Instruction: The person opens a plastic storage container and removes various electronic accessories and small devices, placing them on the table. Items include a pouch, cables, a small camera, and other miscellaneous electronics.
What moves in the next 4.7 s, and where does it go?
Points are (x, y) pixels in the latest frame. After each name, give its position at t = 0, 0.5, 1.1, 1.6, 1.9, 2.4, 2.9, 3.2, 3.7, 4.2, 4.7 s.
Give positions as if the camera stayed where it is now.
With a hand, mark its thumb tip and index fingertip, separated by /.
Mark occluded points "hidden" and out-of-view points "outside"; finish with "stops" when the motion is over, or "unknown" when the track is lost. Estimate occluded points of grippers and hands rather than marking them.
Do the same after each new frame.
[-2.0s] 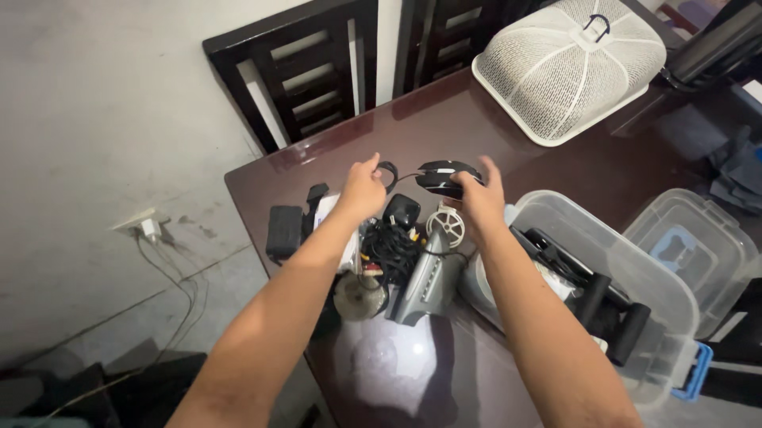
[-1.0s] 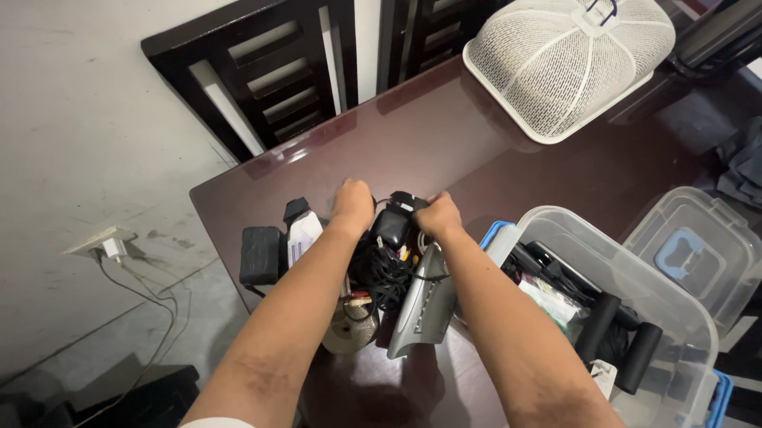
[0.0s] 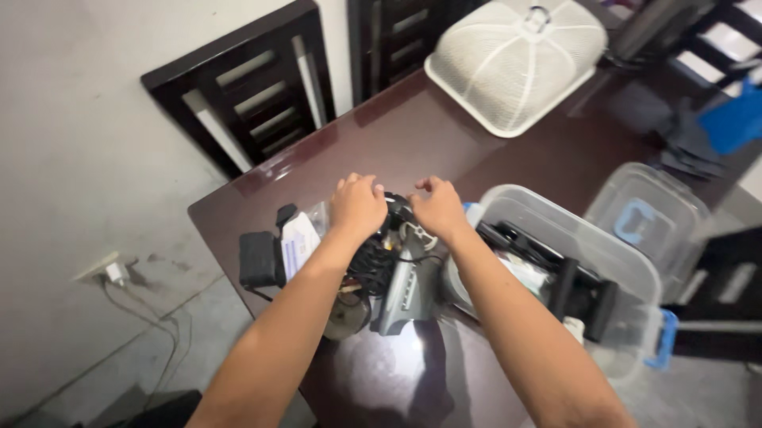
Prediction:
round coil of black cable: hidden hidden (559, 266) (563, 258) (559, 255) (489, 270) (374, 226) (345, 187) (334, 181) (331, 189) (327, 197)
black bracket with two foam handles: (583, 292) (583, 292) (583, 292) (583, 292) (583, 292) (583, 292) (583, 292) (583, 292) (583, 292) (583, 292) (556, 260)
left hand: (378, 187)/(372, 179) (496, 254)/(492, 235) (561, 278)/(554, 266) (605, 288)/(581, 263) (586, 268)/(558, 251) (494, 279)/(498, 275) (369, 237)/(366, 234) (340, 183)/(329, 183) (328, 174)/(315, 170) (337, 176)/(318, 171) (514, 231)/(508, 211)
right hand: (412, 196)/(423, 187) (599, 271)/(606, 261) (571, 281)/(577, 266) (603, 251)/(591, 239) (626, 251)/(595, 239) (532, 281)/(512, 257) (450, 272)/(445, 250) (456, 245)/(451, 231) (478, 239)/(474, 228) (516, 235)/(510, 226) (627, 272)/(620, 266)

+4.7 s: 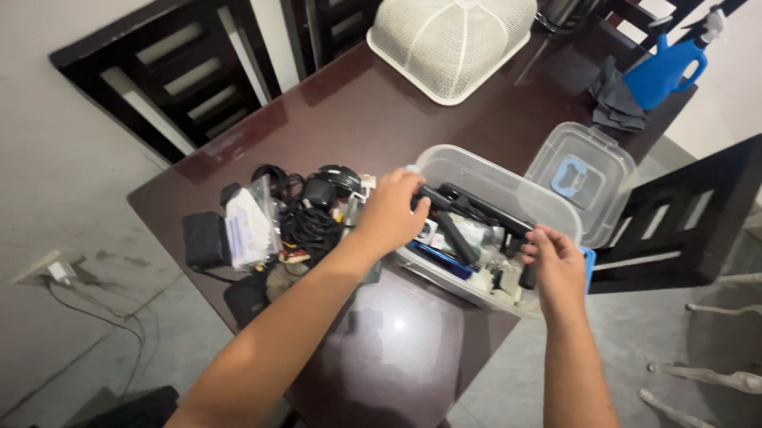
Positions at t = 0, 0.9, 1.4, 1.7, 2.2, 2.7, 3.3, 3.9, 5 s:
black power adapter with bundled cord: hidden hidden (508, 212) (505, 184) (463, 225) (335, 310) (331, 340) (363, 309) (327, 326)
black bracket with two foam handles: (482, 226) (503, 231) (504, 232) (500, 229) (483, 243) stops
left hand: (425, 200)/(421, 181) (481, 223)/(485, 218) (488, 215)/(490, 205) (494, 166)/(492, 157) (425, 181)/(437, 177) (318, 290)/(314, 271) (304, 338)/(302, 340) (342, 331)/(336, 326) (422, 250)/(420, 229)
right hand: (539, 231)/(536, 226) (547, 231)/(543, 224) (549, 227)/(542, 221) (544, 223)/(540, 216) (457, 262)/(462, 226) (353, 325)/(344, 319) (356, 332)/(360, 322) (389, 302)/(402, 291) (486, 257)/(495, 229)

